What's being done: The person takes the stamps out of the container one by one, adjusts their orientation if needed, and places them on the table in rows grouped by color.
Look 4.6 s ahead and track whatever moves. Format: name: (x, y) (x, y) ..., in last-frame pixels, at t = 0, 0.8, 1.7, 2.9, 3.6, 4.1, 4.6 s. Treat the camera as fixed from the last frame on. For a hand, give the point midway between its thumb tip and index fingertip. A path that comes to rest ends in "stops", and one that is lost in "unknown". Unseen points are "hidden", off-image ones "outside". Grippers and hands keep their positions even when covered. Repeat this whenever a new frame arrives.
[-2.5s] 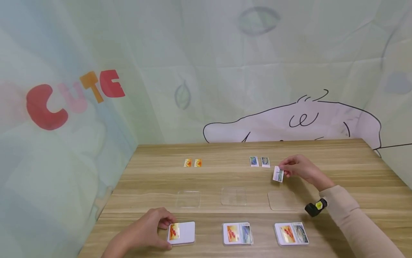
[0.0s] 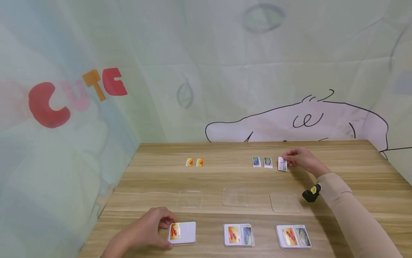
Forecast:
right hand: (274, 157) (272, 157) (270, 158) (270, 157) (269, 156) (264, 158) (259, 159)

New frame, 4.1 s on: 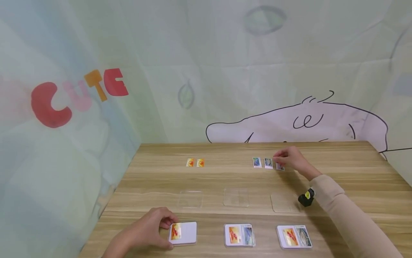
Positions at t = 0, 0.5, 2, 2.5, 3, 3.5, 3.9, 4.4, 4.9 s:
right hand: (265, 158) (259, 160) (240, 164) (236, 166) (232, 167) (228, 169) (224, 171) (220, 173) (216, 176)

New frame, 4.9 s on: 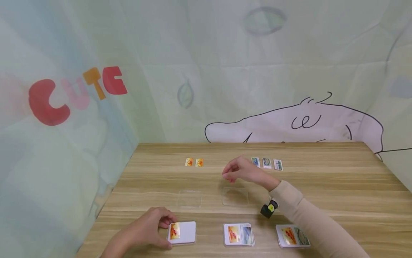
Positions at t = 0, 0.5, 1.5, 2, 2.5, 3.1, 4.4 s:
right hand: (215, 175) (212, 177) (204, 183) (198, 189) (193, 195) (188, 200) (176, 212)

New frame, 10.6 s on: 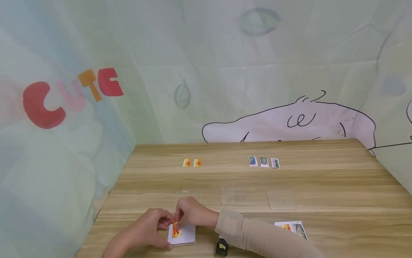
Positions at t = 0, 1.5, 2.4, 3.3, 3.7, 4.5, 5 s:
orange and red stamp: (177, 230) (177, 230) (177, 230) (179, 227) (179, 226) (186, 214) (192, 203)
right hand: (170, 224) (170, 221) (170, 224) (171, 218) (173, 216) (180, 204) (185, 195)

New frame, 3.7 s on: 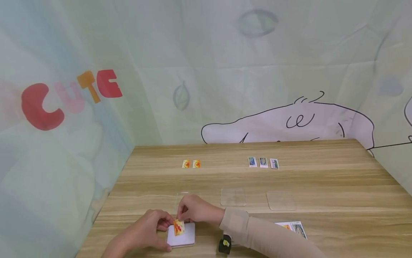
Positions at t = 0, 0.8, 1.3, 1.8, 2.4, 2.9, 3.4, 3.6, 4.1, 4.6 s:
orange and red stamp: (179, 227) (186, 215) (191, 204) (199, 194) (204, 185) (205, 181) (207, 178) (208, 177) (209, 175) (208, 173)
right hand: (172, 218) (179, 205) (185, 196) (192, 186) (198, 178) (199, 175) (201, 172) (202, 170) (202, 169) (203, 167)

